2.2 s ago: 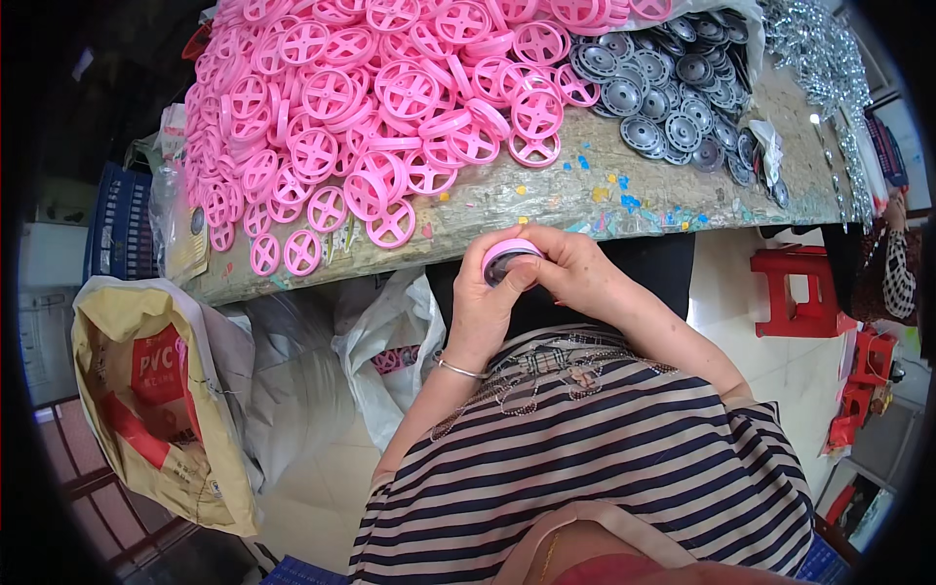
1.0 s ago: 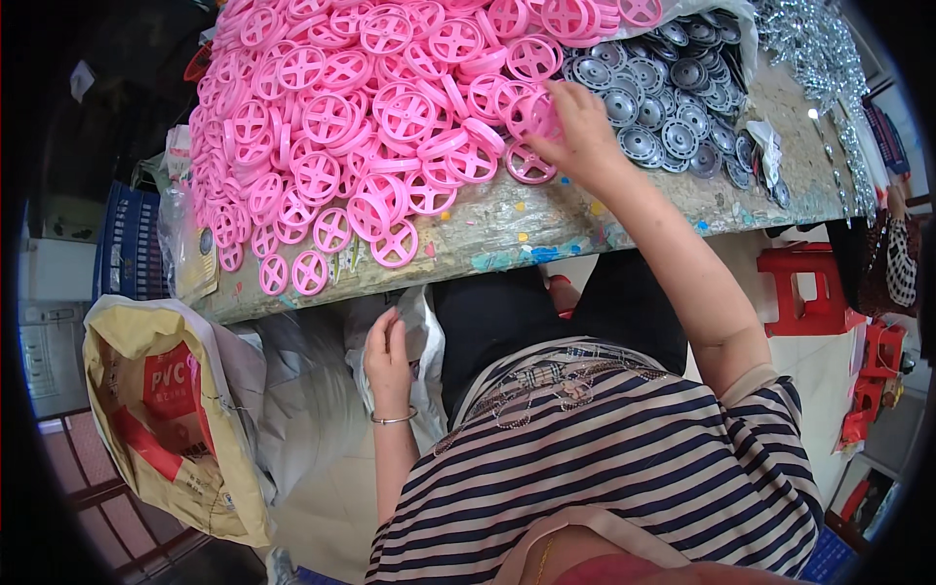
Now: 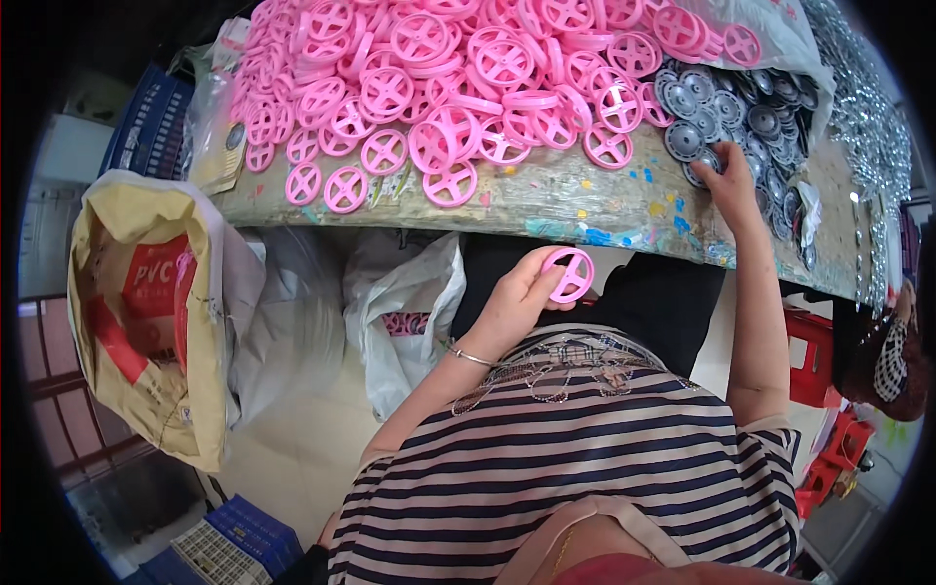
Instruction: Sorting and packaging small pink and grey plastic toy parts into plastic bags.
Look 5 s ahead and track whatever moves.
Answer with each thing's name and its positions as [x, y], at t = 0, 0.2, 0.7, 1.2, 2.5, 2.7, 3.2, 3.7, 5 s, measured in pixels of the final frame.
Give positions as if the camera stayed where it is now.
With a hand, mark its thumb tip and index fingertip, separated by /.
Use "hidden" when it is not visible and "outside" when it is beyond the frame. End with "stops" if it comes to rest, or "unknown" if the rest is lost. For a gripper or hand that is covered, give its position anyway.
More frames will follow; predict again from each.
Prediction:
white woven sack: [402, 322] [402, 322] [402, 322] [402, 322] [404, 318] [399, 315] [391, 306] [415, 300] [414, 303]
pink spoked wheel: [567, 273] [560, 259] [565, 243] [560, 248] hidden hidden hidden hidden hidden
grey hubcap disc: [702, 167] [699, 163] [563, 253] [557, 256] hidden hidden hidden hidden hidden
pink spoked wheel: [619, 107] [619, 107] [619, 107] [619, 107] [619, 107] [619, 107] [619, 107] [619, 107] [558, 229]
left hand: [560, 269]/[569, 253] [548, 256]/[555, 238] [547, 249]/[554, 224] [539, 247]/[549, 225] [387, 319]/[375, 309] [352, 302]/[346, 297] [287, 299]/[274, 291] [438, 359]/[436, 357] [541, 219]/[560, 210]
right hand: [700, 159]/[711, 151] [699, 162]/[703, 146] [569, 249]/[565, 227] [565, 248]/[561, 235] [500, 318]/[469, 285] [474, 322]/[429, 304] [551, 285]/[540, 272] [561, 295]/[548, 273] [657, 208]/[674, 178]

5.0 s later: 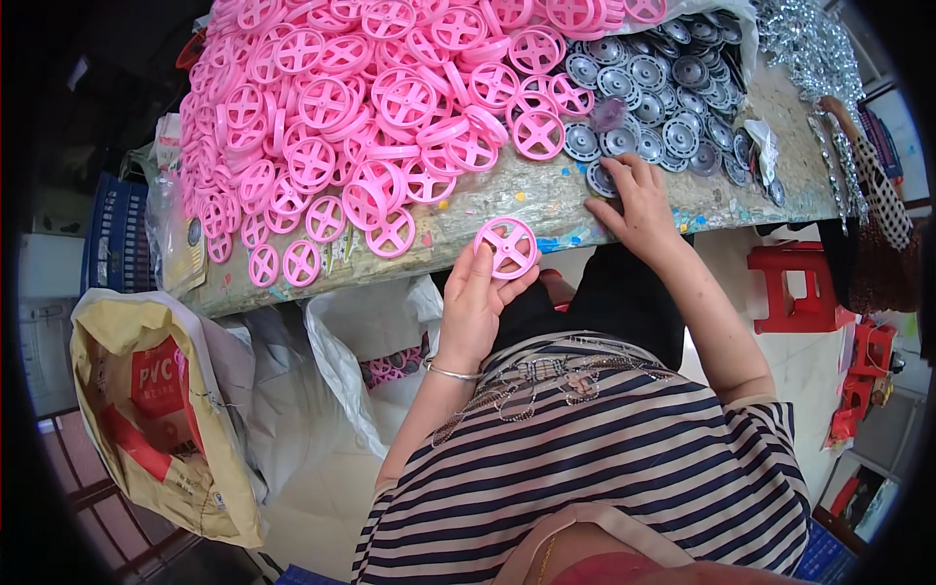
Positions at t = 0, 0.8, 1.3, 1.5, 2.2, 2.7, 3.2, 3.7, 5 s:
pink spoked wheel: [506, 247] [492, 259] [517, 252] [511, 262] [345, 365] [398, 357] hidden hidden hidden
grey hubcap disc: [604, 177] [520, 240] [519, 261] [511, 268] [344, 363] hidden hidden hidden hidden
pink spoked wheel: [538, 135] [538, 135] [538, 135] [538, 135] [538, 135] [538, 135] [526, 140] [546, 145] [556, 159]
left hand: [482, 246]/[502, 230] [503, 257]/[493, 227] [505, 259]/[507, 225] [494, 266]/[500, 235] [331, 367]/[338, 357] [397, 351]/[393, 344] [426, 338]/[416, 329] [493, 371]/[489, 343] [390, 393]/[381, 391]
right hand: [600, 197]/[609, 162] [531, 238]/[516, 209] [531, 256]/[519, 232] [523, 264]/[517, 253] [511, 187]/[506, 140] [498, 292]/[491, 281] [529, 165]/[527, 109] [543, 169]/[549, 111] [463, 304]/[453, 281]

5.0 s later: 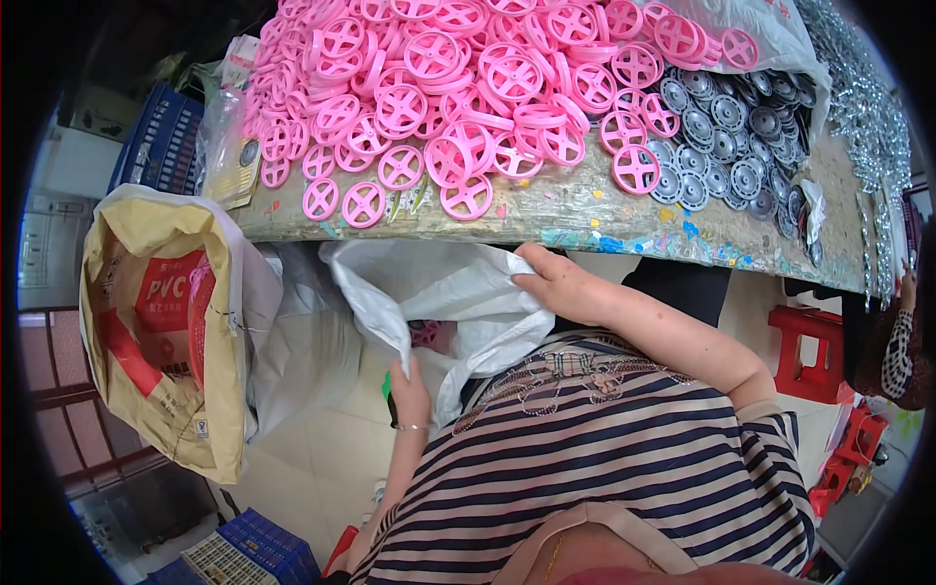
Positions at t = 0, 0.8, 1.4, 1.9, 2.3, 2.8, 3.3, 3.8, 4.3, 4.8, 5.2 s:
white woven sack: [436, 314] [437, 306] [441, 302] [453, 309] [456, 307] [458, 314] [476, 305] [464, 296] [461, 309] [436, 302] [436, 302]
left hand: [410, 359]/[400, 355] [362, 352]/[329, 348] [474, 327]/[463, 310] [483, 365]/[479, 346] [464, 367]/[474, 360] [448, 380]/[438, 363] [446, 321]/[442, 323] [426, 235]/[417, 224] [479, 323]/[462, 293] [455, 261]/[465, 279] [567, 249]/[579, 236]
right hand: [518, 283]/[512, 258] [589, 228]/[588, 200] [587, 221]/[589, 193] [572, 301]/[579, 258] [511, 350]/[509, 326] [538, 358]/[548, 339] [580, 331]/[583, 322] [578, 293]/[571, 283] [581, 303]/[574, 285] [638, 199]/[643, 182] [634, 193]/[643, 183]

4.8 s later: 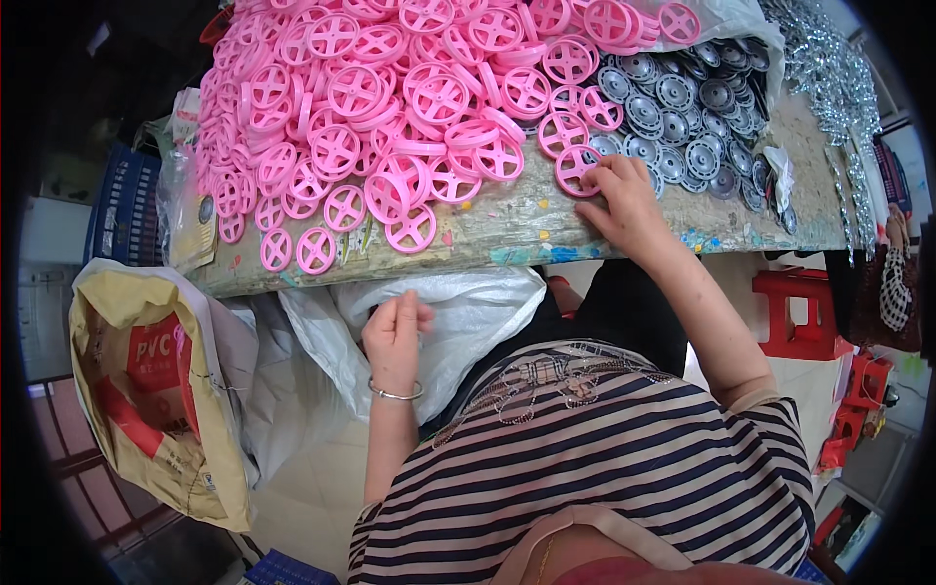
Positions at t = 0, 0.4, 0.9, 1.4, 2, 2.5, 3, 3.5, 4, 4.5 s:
pink spoked wheel: [578, 171] [576, 169] [526, 263] [520, 259] [535, 269] [395, 309] hidden hidden hidden hidden
grey hubcap disc: [612, 181] [611, 182] [610, 182] [526, 266] [537, 272] [394, 311] hidden hidden hidden hidden
pink spoked wheel: [499, 159] [499, 159] [499, 159] [499, 159] [499, 159] [499, 159] [503, 146] [497, 241] [512, 252] [526, 260]
grey hubcap disc: [644, 186] [644, 186] [644, 186] [644, 186] [644, 186] [644, 186] [644, 186] [644, 186] [629, 189] [574, 228]
left hand: [411, 294]/[425, 309] [517, 267]/[529, 251] [505, 256]/[522, 242] [492, 251]/[518, 240] [522, 272]/[529, 246] [385, 312]/[389, 294] [406, 315]/[406, 303] [477, 245]/[489, 223] [492, 253]/[507, 237] [508, 259]/[521, 243]
right hand: [587, 201]/[590, 182] [582, 196]/[589, 184] [610, 195]/[616, 159] [550, 271]/[525, 232] [543, 265]/[534, 235] [540, 254]/[534, 234] [506, 161]/[510, 135] [534, 268]/[523, 236] [626, 201]/[638, 162] [582, 233]/[573, 214]

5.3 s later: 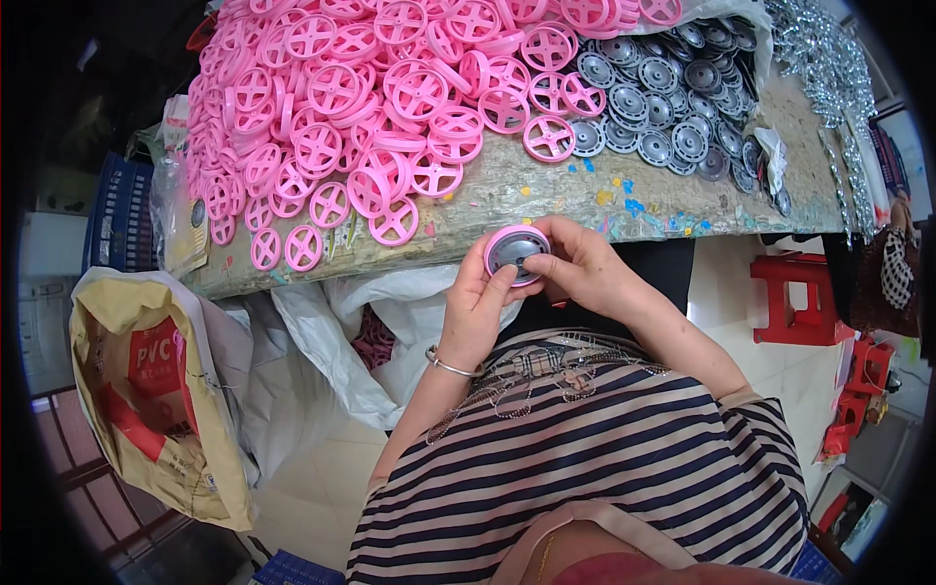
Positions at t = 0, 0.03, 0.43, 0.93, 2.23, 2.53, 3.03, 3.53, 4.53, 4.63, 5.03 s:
pink spoked wheel: [455, 133] [455, 133] [455, 133] [455, 133] [475, 238] [489, 244] [495, 232] [515, 234] [396, 344] hidden hidden
grey hubcap disc: [585, 137] [585, 137] [585, 137] [585, 137] [585, 137] [588, 140] [562, 152] [516, 241] hidden hidden hidden
pink spoked wheel: [582, 95] [582, 95] [582, 95] [582, 95] [582, 95] [582, 95] [582, 95] [582, 95] [594, 123] [580, 125] [504, 240]
left hand: [509, 265]/[507, 231] [509, 266]/[506, 231] [512, 272]/[498, 226] [500, 264]/[505, 240] [462, 250]/[472, 227] [468, 243]/[486, 229] [479, 234]/[493, 219] [497, 246]/[504, 216] [373, 321]/[360, 308] [395, 306]/[392, 291] [485, 249]/[494, 225]
right hand: [529, 260]/[521, 238] [528, 260]/[521, 240] [524, 254]/[520, 247] [520, 249]/[514, 245] [493, 267]/[489, 244] [588, 160]/[586, 131] [572, 156]/[565, 125] [520, 239]/[508, 214] [594, 147]/[602, 137] [583, 157]/[594, 150] [580, 190]/[580, 172]

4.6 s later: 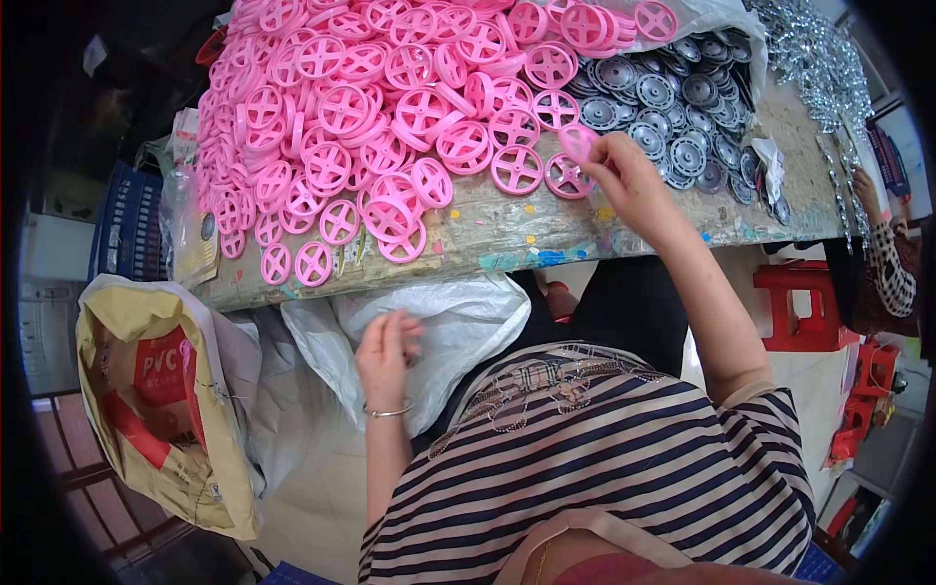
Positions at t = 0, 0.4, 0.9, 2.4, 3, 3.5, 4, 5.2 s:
pink spoked wheel: [579, 143] [508, 256] [513, 256] [392, 360] hidden hidden hidden hidden
grey hubcap disc: hidden hidden [633, 125] [392, 363] hidden hidden hidden hidden
pink spoked wheel: [567, 175] [567, 175] [567, 175] [565, 170] [506, 276] [505, 257] [520, 263] hidden
grey hubcap disc: hidden hidden hidden [639, 139] [639, 139] [621, 132] [522, 268] hidden
pink spoked wheel: [516, 170] [516, 170] [516, 170] [516, 170] [516, 170] [516, 170] [516, 170] [502, 276]
left hand: [402, 321]/[399, 306] [489, 265]/[498, 242] [491, 264]/[505, 250] [376, 348]/[368, 336] [504, 270]/[510, 258] [489, 263]/[503, 245] [511, 275]/[511, 245] [485, 272]/[482, 248]
right hand: [584, 174]/[594, 166] [581, 206]/[581, 188] [628, 128]/[626, 113] [570, 193]/[576, 176] [599, 188]/[598, 173] [617, 147]/[614, 130] [529, 268]/[525, 248] [528, 252]/[528, 274]

